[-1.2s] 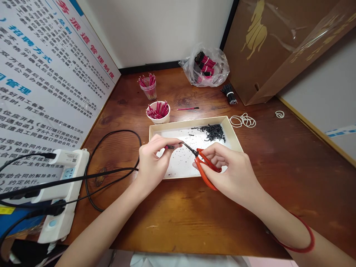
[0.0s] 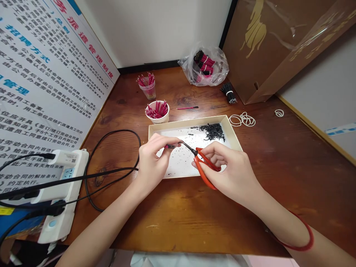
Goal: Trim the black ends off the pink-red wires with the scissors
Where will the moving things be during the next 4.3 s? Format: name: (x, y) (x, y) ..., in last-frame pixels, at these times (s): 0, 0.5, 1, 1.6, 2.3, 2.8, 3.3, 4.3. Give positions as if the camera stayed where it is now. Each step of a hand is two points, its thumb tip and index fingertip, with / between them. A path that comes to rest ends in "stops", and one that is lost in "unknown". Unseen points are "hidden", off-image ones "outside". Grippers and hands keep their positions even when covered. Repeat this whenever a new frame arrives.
red-handled scissors: (200, 159) (200, 158) (196, 141) (203, 155) stops
small bunch of pink-red wires: (170, 147) (169, 146) (163, 141) (169, 146) stops
left hand: (171, 145)/(182, 144) (172, 144)/(182, 144) (173, 140)/(174, 137) (178, 144)/(182, 145) stops
right hand: (195, 160)/(201, 161) (196, 160)/(201, 161) (199, 147)/(204, 146) (198, 157)/(202, 155) (197, 159)/(200, 159) (198, 160)/(201, 159) (199, 159)/(203, 159) (198, 159)/(203, 161)

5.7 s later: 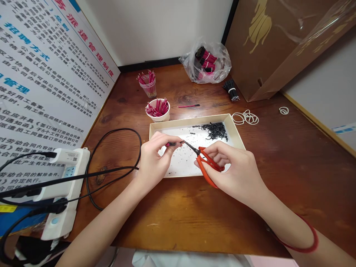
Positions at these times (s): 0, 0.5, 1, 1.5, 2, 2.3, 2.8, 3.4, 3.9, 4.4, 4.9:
red-handled scissors: (202, 158) (205, 154) (204, 150) (214, 144) (206, 151) (203, 155) (202, 156) (205, 154) stops
small bunch of pink-red wires: (170, 145) (166, 141) (165, 139) (163, 141) (164, 144) (164, 145) (164, 145) (159, 144) (149, 151) stops
single pink-red wire with black end: hidden hidden (175, 140) (175, 140) (175, 145) (176, 145) (176, 145) (175, 151) (174, 172) (174, 177) (173, 179)
left hand: (177, 142)/(184, 144) (179, 141)/(180, 142) (183, 141)/(178, 143) (182, 141)/(178, 143) (182, 145)/(182, 146) (182, 145)/(182, 144) (182, 145)/(182, 144) (179, 143)/(179, 142) (183, 155)/(177, 150) (183, 162)/(174, 159) (184, 163)/(170, 164)
right hand: (199, 160)/(204, 161) (203, 155)/(206, 156) (208, 149)/(208, 154) (215, 146)/(213, 147) (203, 153)/(206, 150) (202, 156)/(203, 155) (203, 157)/(205, 157) (203, 155)/(206, 155) stops

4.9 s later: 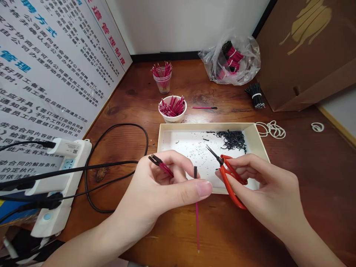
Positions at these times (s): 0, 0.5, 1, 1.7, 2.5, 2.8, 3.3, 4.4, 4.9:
red-handled scissors: (225, 169) (228, 169) (222, 175) stops
small bunch of pink-red wires: (162, 165) (162, 159) (173, 165) stops
single pink-red wire with black end: (197, 209) (192, 189) (195, 157) stops
left hand: (211, 187)/(192, 186) (203, 171)/(190, 173) (194, 157)/(198, 159) stops
right hand: (221, 169)/(227, 174) (222, 170)/(227, 171) (220, 176)/(228, 180) stops

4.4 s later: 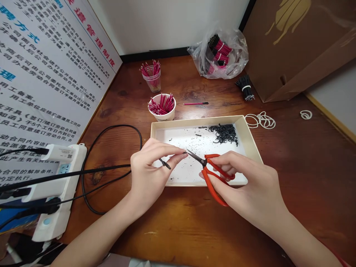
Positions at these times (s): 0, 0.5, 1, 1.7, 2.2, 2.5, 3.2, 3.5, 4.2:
red-handled scissors: (209, 168) (208, 169) (208, 169) (210, 168) (209, 169) (209, 169) (209, 169) (209, 168) (218, 195)
small bunch of pink-red wires: (165, 163) (164, 163) (164, 163) (164, 162) (166, 164) (166, 164) (168, 164) (168, 164) (156, 166)
single pink-red wire with black end: (184, 154) (184, 154) (184, 153) (183, 152) (184, 152) (184, 153) (184, 152) (184, 152) (193, 188)
left hand: (183, 152)/(186, 155) (182, 152)/(186, 154) (184, 152)/(185, 155) (183, 152)/(187, 154) (183, 152)/(188, 154) (183, 152)/(188, 155) (182, 151)/(191, 153) (182, 151)/(190, 154) (195, 166)/(190, 169)
right hand: (210, 169)/(211, 169) (210, 169)/(211, 170) (210, 170)/(213, 171) (209, 168)/(214, 172) (210, 169)/(212, 170) (212, 168)/(213, 170) (209, 168)/(213, 170) (209, 169)/(213, 171) (186, 197)/(205, 191)

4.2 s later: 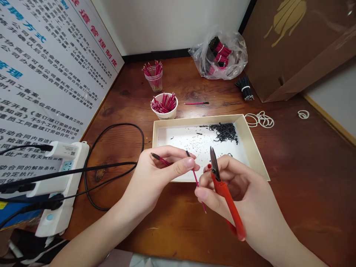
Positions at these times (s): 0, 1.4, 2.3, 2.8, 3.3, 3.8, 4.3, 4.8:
red-handled scissors: (220, 187) (227, 186) (210, 186) (207, 183) (215, 159) (225, 151) (217, 152) (212, 153)
small bunch of pink-red wires: (161, 159) (156, 159) (156, 160) (154, 159) (186, 187) (156, 164) (150, 165) (151, 163)
single pink-red wire with black end: (196, 181) (196, 187) (195, 196) (189, 191) (189, 190) (189, 189) (184, 210) (174, 205)
left hand: (198, 160)/(194, 163) (198, 163)/(189, 163) (204, 172)/(190, 168) (199, 169)/(186, 165) (188, 163)/(202, 170) (199, 167)/(192, 171) (199, 176)/(184, 181) (197, 173)/(181, 179)
right hand: (189, 190)/(208, 184) (192, 185)/(214, 187) (189, 194)/(186, 192) (186, 190)/(193, 182) (191, 164)/(219, 160) (191, 172)/(213, 148) (174, 188)/(211, 152) (169, 184)/(204, 154)

